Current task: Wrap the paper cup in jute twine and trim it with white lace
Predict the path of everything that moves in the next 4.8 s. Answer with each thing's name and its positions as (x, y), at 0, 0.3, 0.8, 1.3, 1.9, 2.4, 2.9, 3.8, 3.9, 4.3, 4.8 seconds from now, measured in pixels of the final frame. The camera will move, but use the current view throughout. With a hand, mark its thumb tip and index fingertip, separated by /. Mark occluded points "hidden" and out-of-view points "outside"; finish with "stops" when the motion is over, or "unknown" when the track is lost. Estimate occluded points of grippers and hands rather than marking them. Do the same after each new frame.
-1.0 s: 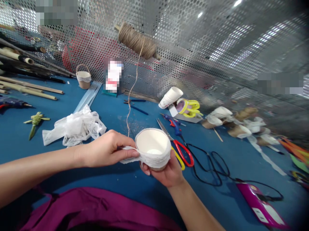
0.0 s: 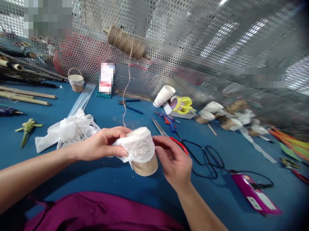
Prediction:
twine-wrapped paper cup: (142, 153) (138, 155) (137, 151) (137, 145) (139, 150) (138, 148) (136, 149) (137, 146) (137, 145) (132, 135) (146, 118)
white lace strip: (137, 148) (134, 148) (134, 150) (133, 150) (134, 158) (133, 142) (132, 143) (130, 141) (130, 141) (112, 130) (107, 110)
left hand: (130, 154)/(126, 151) (127, 153)/(125, 150) (127, 153)/(122, 149) (126, 151)/(124, 145) (130, 158)/(126, 152) (130, 144)/(128, 137) (129, 146)/(125, 141) (128, 148)/(122, 151) (128, 148)/(122, 150) (121, 121)/(114, 124) (104, 99)/(102, 103)
right hand: (155, 145)/(150, 138) (155, 153)/(147, 146) (153, 151)/(148, 150) (153, 148)/(149, 142) (135, 164)/(134, 139) (141, 143)/(135, 139) (143, 144)/(134, 143) (133, 146)/(138, 135) (132, 146)/(137, 134) (127, 146)/(131, 121) (144, 120)/(148, 115)

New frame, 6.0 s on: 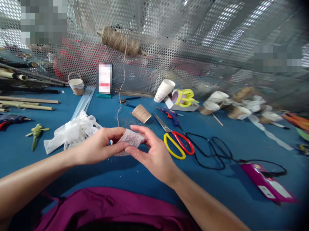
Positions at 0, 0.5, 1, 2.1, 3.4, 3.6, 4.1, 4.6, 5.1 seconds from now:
white lace strip: (129, 139) (128, 141) (125, 144) (124, 140) (120, 137) (121, 136) (117, 132) (111, 125) (110, 124)
red and yellow handled scissors: (173, 137) (173, 137) (173, 137) (173, 137) (170, 136) (171, 136) (181, 140) (159, 150) (155, 154)
left hand: (130, 145)/(132, 146) (130, 142)/(132, 147) (129, 143)/(122, 146) (128, 136)/(123, 139) (127, 135)/(120, 138) (127, 134)/(120, 136) (124, 128)/(118, 130) (117, 115)/(111, 119) (115, 113)/(109, 117)
right hand: (125, 147)/(129, 129) (126, 145)/(126, 142) (131, 141)/(126, 142) (127, 140)/(126, 139) (171, 141)/(172, 132) (168, 140)/(172, 130) (181, 135)/(161, 135) (183, 155)/(146, 148) (177, 157)/(144, 155)

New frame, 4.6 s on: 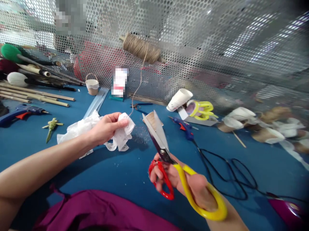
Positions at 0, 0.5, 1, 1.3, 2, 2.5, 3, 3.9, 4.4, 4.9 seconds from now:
white lace strip: (124, 130) (123, 128) (126, 134) (126, 137) (126, 139) (128, 141) stops
red and yellow handled scissors: (174, 166) (168, 169) (165, 171) (162, 170) (162, 172) (161, 173) (162, 175) (162, 179) (192, 163) (190, 162)
left hand: (131, 121)/(123, 123) (129, 119)/(122, 122) (137, 130)/(127, 132) (139, 133)/(130, 134) (140, 136)/(131, 140) (141, 146)/(133, 146) (142, 148)/(133, 148) (141, 149)/(132, 149) (139, 144)/(133, 146) (138, 144)/(134, 145)
right hand: (204, 178)/(157, 159) (195, 178)/(154, 167) (184, 177)/(149, 167) (179, 176)/(147, 167) (180, 175)/(146, 169) (180, 178)/(145, 172) (186, 178)/(147, 175) (166, 173)/(146, 179) (179, 166)/(185, 158) (189, 162)/(190, 159)

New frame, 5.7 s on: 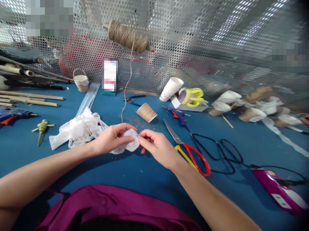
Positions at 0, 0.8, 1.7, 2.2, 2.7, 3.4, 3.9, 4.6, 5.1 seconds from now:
white lace strip: (130, 141) (149, 132) (137, 130) (136, 151) (136, 148) (139, 148) (138, 145) stops
left hand: (135, 139)/(135, 134) (104, 115)/(106, 105) (116, 123)/(114, 126) (111, 153)/(113, 149) (110, 147)/(110, 148) (116, 156)/(116, 152) (115, 143)/(114, 147) (115, 140)/(114, 142) (116, 139)/(117, 143)
right hand: (136, 138)/(137, 143) (168, 127)/(171, 130) (161, 134)/(158, 131) (162, 150)/(158, 152) (163, 146)/(162, 148) (162, 145)/(160, 150) (161, 142)/(159, 147) (158, 142)/(158, 145) (158, 141)/(157, 139)

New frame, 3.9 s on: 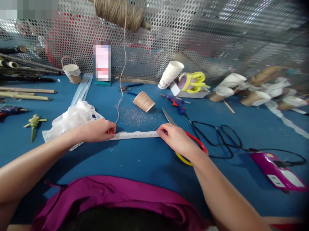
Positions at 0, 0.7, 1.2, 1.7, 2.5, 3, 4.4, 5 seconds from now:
white lace strip: (136, 135) (134, 134) (135, 134) (134, 134) (137, 134) (139, 134) (133, 125) (134, 126)
left hand: (112, 134)/(110, 138) (111, 131)/(111, 134) (112, 130)/(114, 134) (125, 142)/(128, 134) (132, 164)/(134, 135) (130, 157)/(134, 133) (120, 105)/(125, 107) (129, 103)/(129, 101)
right hand: (159, 131)/(158, 136) (156, 131)/(156, 134) (156, 130)/(156, 128) (136, 150)/(135, 132) (142, 151)/(145, 128) (145, 147)/(145, 130) (144, 142)/(146, 142) (140, 138)/(142, 140)

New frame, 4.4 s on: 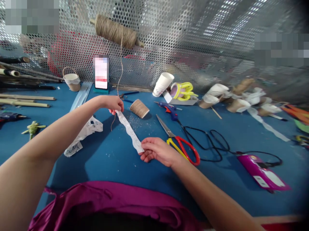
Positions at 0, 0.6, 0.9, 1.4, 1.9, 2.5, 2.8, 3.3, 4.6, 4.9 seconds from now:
white lace strip: (129, 130) (130, 131) (128, 129) (128, 129) (127, 127) (123, 119) (121, 116) stops
red and yellow handled scissors: (176, 141) (176, 141) (176, 141) (176, 141) (174, 139) (155, 153) (148, 148) stops
left hand: (117, 111)/(121, 114) (126, 110)/(125, 108) (128, 134)/(125, 142) (133, 141)/(129, 143) (132, 139)/(126, 140) (121, 122)/(120, 123) (117, 117)/(117, 118) (117, 117)/(118, 119) (121, 118)/(117, 120) (122, 118)/(118, 120)
right hand: (140, 147)/(142, 147) (136, 143)/(138, 145) (133, 144)/(136, 144) (137, 142)/(138, 141) (175, 147)/(174, 136) (169, 149)/(142, 153) (154, 137)/(136, 152) (156, 138)/(138, 153) stops

